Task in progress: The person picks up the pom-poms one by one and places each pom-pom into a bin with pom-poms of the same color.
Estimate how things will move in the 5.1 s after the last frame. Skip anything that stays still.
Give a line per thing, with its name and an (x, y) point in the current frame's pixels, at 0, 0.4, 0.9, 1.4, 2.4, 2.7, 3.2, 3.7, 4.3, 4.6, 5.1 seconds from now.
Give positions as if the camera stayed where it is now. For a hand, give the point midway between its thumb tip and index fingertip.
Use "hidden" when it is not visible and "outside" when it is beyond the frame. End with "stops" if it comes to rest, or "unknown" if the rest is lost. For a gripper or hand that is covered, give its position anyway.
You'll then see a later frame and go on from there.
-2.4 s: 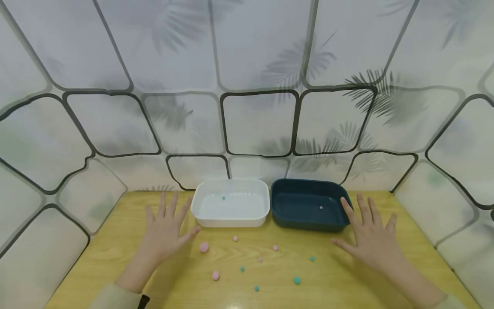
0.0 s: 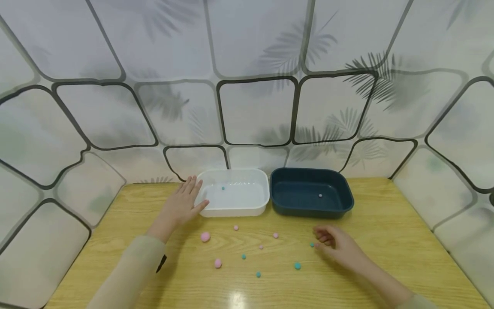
small teal pom-pom: (313, 245) (313, 245) (312, 243) (305, 227) (267, 189) (258, 183) (249, 178) (246, 195) stops
right hand: (313, 236) (309, 244) (310, 245) (304, 226) (267, 191) (258, 185) (248, 179) (252, 177) (264, 180) (275, 188) (290, 214)

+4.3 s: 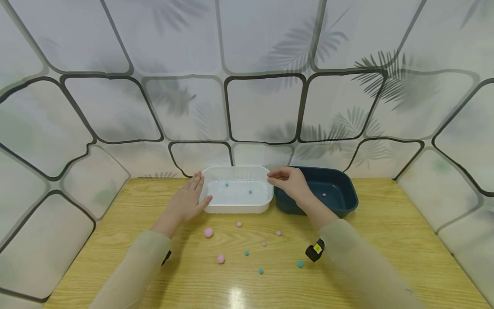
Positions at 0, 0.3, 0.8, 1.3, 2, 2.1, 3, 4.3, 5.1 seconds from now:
large teal pom-pom: (300, 264) (300, 264) (300, 264) (300, 264) (300, 264) (300, 264) (295, 248) (257, 175) (248, 182)
right hand: (268, 178) (279, 186) (294, 212) (299, 241) (297, 264) (297, 265) (292, 248) (255, 175) (256, 168)

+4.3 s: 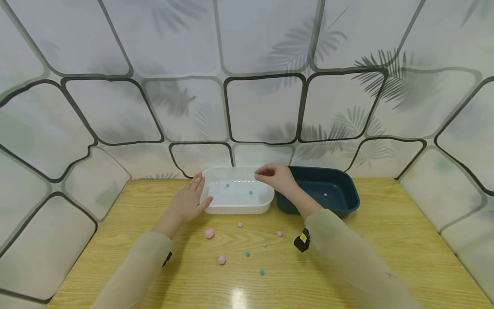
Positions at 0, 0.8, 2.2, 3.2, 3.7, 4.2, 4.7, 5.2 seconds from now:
large teal pom-pom: (257, 175) (246, 180) stops
small teal pom-pom: (262, 272) (262, 272) (262, 272) (262, 272) (262, 272) (262, 272) (262, 272) (261, 255)
right hand: (255, 175) (256, 169) (273, 209) (265, 262) (262, 274) (260, 276) (261, 273) (261, 256)

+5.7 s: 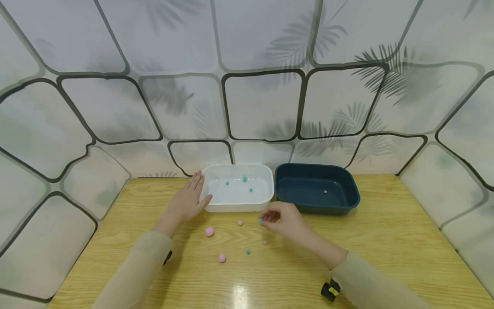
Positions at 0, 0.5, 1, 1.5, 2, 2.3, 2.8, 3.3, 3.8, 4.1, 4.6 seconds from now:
small teal pom-pom: (261, 221) (253, 191) (251, 174) (252, 170) (232, 187) stops
right hand: (260, 222) (252, 192) (251, 175) (252, 172) (255, 171) (257, 173) (261, 181) (259, 205) (248, 228) (245, 239) (245, 248)

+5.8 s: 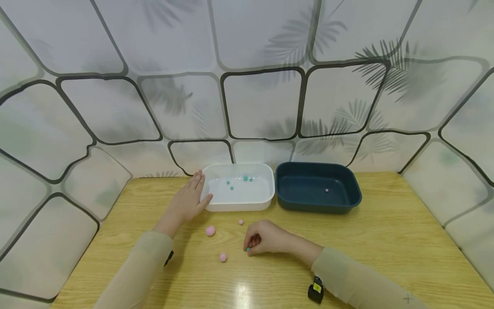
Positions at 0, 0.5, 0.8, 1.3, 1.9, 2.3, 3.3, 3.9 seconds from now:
small teal pom-pom: (249, 250) (247, 245) (244, 236) (239, 218) (241, 190) (249, 176) (246, 182) (246, 182)
right hand: (247, 252) (245, 245) (244, 236) (239, 219) (242, 191) (249, 178) (255, 172) (261, 172)

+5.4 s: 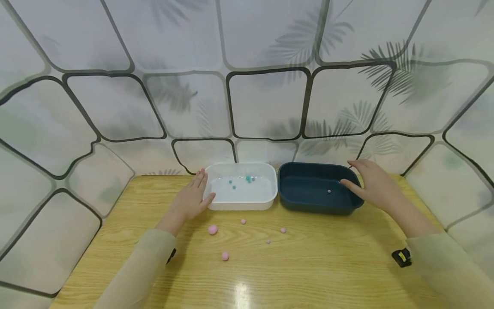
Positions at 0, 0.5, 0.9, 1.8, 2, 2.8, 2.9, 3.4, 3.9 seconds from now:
left hand: (210, 183) (211, 183) (211, 183) (214, 183) (214, 184) (192, 200) (191, 204) (195, 216) (206, 223)
right hand: (343, 173) (347, 183) (347, 184) (345, 186) stops

